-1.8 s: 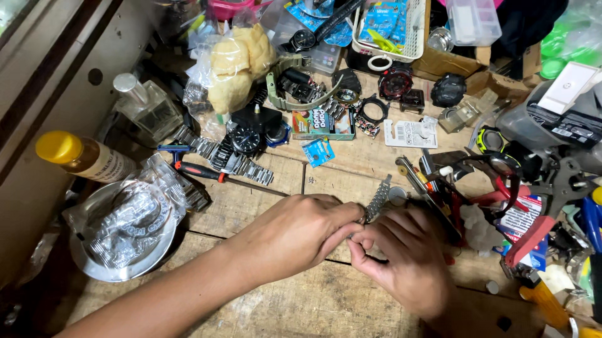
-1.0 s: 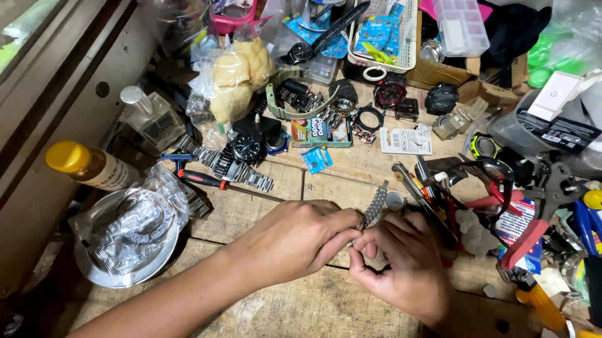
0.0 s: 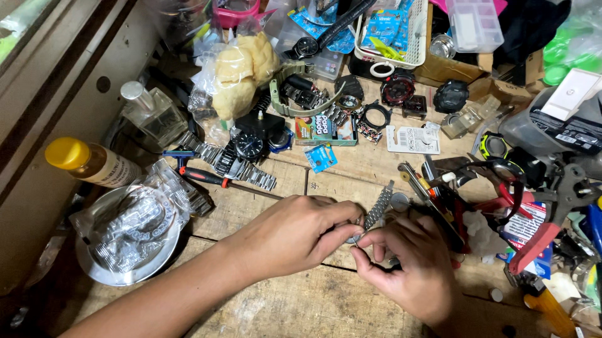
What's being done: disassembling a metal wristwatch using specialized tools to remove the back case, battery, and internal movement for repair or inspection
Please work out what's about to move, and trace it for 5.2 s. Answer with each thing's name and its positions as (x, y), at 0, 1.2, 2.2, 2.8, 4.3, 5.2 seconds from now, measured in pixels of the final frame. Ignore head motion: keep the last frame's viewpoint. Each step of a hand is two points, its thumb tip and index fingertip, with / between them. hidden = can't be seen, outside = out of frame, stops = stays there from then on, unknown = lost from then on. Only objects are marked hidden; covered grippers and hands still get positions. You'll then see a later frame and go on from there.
silver metal wristwatch with link bracelet: (374, 212) (353, 240) (402, 216) (411, 197) stops
small round watch movement with dial: hidden hidden (389, 237) (368, 201) (383, 228) (385, 232)
left hand: (357, 231)/(344, 231) (336, 203)/(323, 203) (404, 264)/(412, 220) (366, 218)/(374, 186) (380, 248)/(389, 215) (382, 249)/(390, 222)
right hand: (353, 248)/(368, 248) (355, 242)/(352, 226) (389, 233)/(375, 220) (407, 245)/(403, 240) (397, 250)/(406, 244) (394, 250)/(402, 249)

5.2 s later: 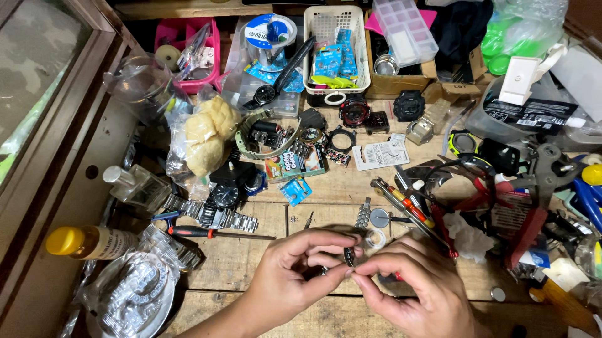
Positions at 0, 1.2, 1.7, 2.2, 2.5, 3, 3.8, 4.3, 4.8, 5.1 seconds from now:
left hand: (348, 273)/(351, 246) (349, 269)/(349, 253) (350, 274)/(356, 258) (352, 273)/(354, 254) (351, 273)/(359, 247) (353, 275)/(358, 243) (355, 278)/(357, 249) (357, 281)/(356, 250) (350, 275)/(357, 241) (348, 271)/(358, 238)
right hand: (356, 273)/(363, 271) (358, 272)/(366, 274) (362, 272)/(367, 271) (362, 272)/(365, 268) (368, 266)/(364, 261) (368, 262)/(365, 255) (368, 262)/(364, 260) (370, 259)/(368, 263) (366, 265)/(369, 256) (368, 263)/(368, 254)

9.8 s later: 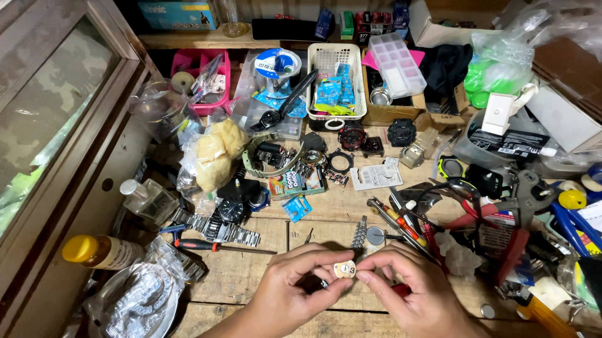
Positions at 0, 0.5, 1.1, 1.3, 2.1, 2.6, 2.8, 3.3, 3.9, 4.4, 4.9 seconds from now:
left hand: (351, 285)/(352, 257) (349, 283)/(353, 258) (353, 287)/(354, 261) (351, 286)/(353, 259) (350, 282)/(352, 258) (350, 285)/(351, 259) (350, 283)/(352, 258) (349, 286)/(353, 255) (342, 270)/(350, 265) (341, 276)/(347, 268) (345, 286)/(336, 280)
right hand: (362, 277)/(361, 269) (364, 275)/(363, 270) (366, 273)/(366, 284) (367, 274)/(364, 276) (359, 279)/(362, 272) (362, 274)/(360, 274) (361, 275)/(359, 268) (360, 276)/(362, 269) (365, 270)/(367, 278) (355, 282)/(356, 285) (350, 287)/(353, 289)

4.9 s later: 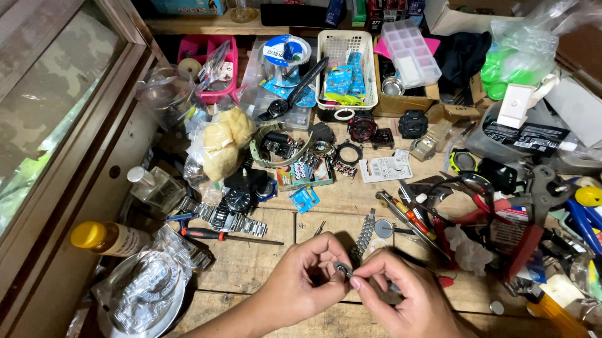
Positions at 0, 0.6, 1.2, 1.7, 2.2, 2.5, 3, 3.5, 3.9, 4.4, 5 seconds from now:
silver metal wristwatch with link bracelet: (363, 238) (363, 238) (363, 238) (363, 238) (363, 238) (363, 238) (363, 238) (363, 238) (363, 238) (363, 238) (345, 269)
small round watch movement with dial: (343, 269) (343, 273) (343, 268) (344, 269) (344, 271) (344, 272) (316, 244) (341, 258) (352, 264) (356, 262) (368, 248)
left hand: (353, 279)/(344, 274) (348, 282)/(343, 277) (349, 279)/(344, 272) (347, 278)/(348, 275) (349, 283)/(346, 276) (350, 288)/(345, 277) (333, 265)/(326, 254) (340, 264)/(354, 248) (352, 275)/(361, 229) (356, 278)/(362, 229) (347, 286)/(346, 255)
right hand: (358, 281)/(361, 283) (359, 283)/(370, 288) (356, 280)/(368, 283) (357, 281)/(372, 286) (356, 283)/(370, 286) (357, 284)/(370, 286) (372, 282)/(384, 285) (375, 272)/(386, 271) (356, 278)/(355, 256) (358, 273)/(358, 254) (370, 261)/(373, 235)

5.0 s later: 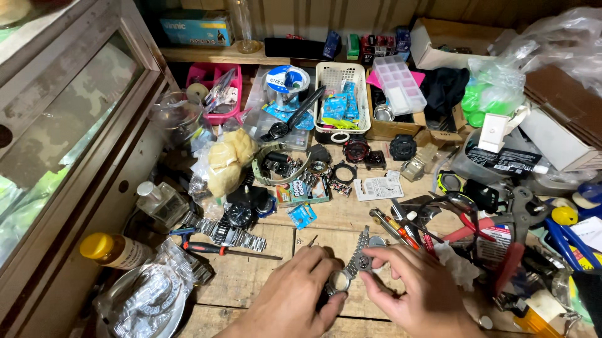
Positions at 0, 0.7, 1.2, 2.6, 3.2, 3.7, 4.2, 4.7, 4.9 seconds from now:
silver metal wristwatch with link bracelet: (342, 277) (347, 274) (349, 275) (346, 269) (340, 265) stops
small round watch movement with dial: (363, 262) (350, 273) (351, 274) (347, 268) (341, 263) stops
left hand: (344, 298)/(343, 268) (355, 297)/(347, 263) (356, 296)/(347, 265) (345, 280)/(340, 263) (339, 270)/(331, 256) (337, 266)/(331, 255) (339, 267)/(333, 252) stops
right hand: (365, 275)/(368, 249) (356, 286)/(352, 263) (359, 287)/(353, 263) (361, 285)/(362, 268) (368, 286)/(368, 282) (363, 287)/(357, 279) (373, 279)/(369, 277) (367, 281)/(375, 267) (365, 280)/(371, 271)

